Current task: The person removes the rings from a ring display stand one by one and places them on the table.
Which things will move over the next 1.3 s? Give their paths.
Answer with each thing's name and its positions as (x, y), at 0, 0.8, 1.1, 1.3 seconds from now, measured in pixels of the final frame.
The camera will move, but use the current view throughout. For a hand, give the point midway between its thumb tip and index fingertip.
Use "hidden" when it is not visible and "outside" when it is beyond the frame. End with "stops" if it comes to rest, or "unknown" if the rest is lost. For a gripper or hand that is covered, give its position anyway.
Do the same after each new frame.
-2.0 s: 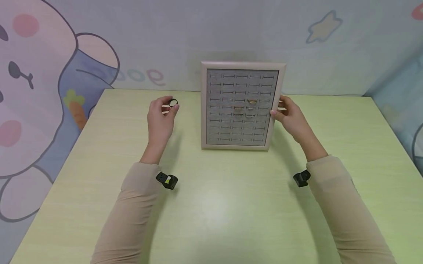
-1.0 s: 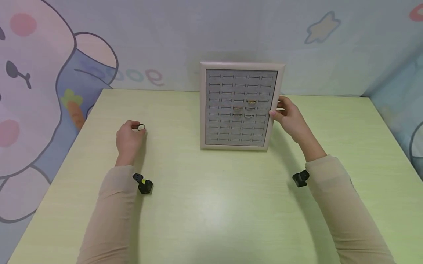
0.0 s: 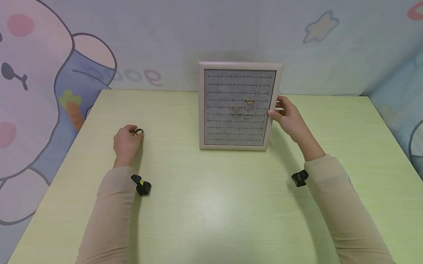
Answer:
left hand: (142, 131) (166, 108) (184, 101) (199, 102)

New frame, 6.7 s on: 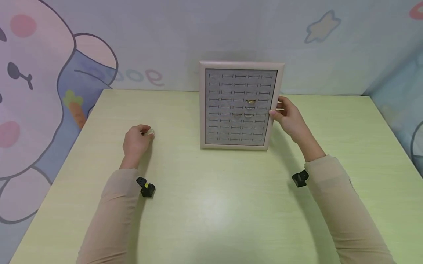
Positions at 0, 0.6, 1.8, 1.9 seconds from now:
left hand: (154, 131) (155, 132) (172, 115) (177, 112)

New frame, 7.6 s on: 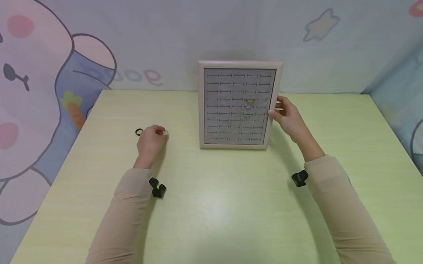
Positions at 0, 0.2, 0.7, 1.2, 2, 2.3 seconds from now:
left hand: (167, 133) (168, 133) (166, 133) (166, 132) (186, 112) (199, 108)

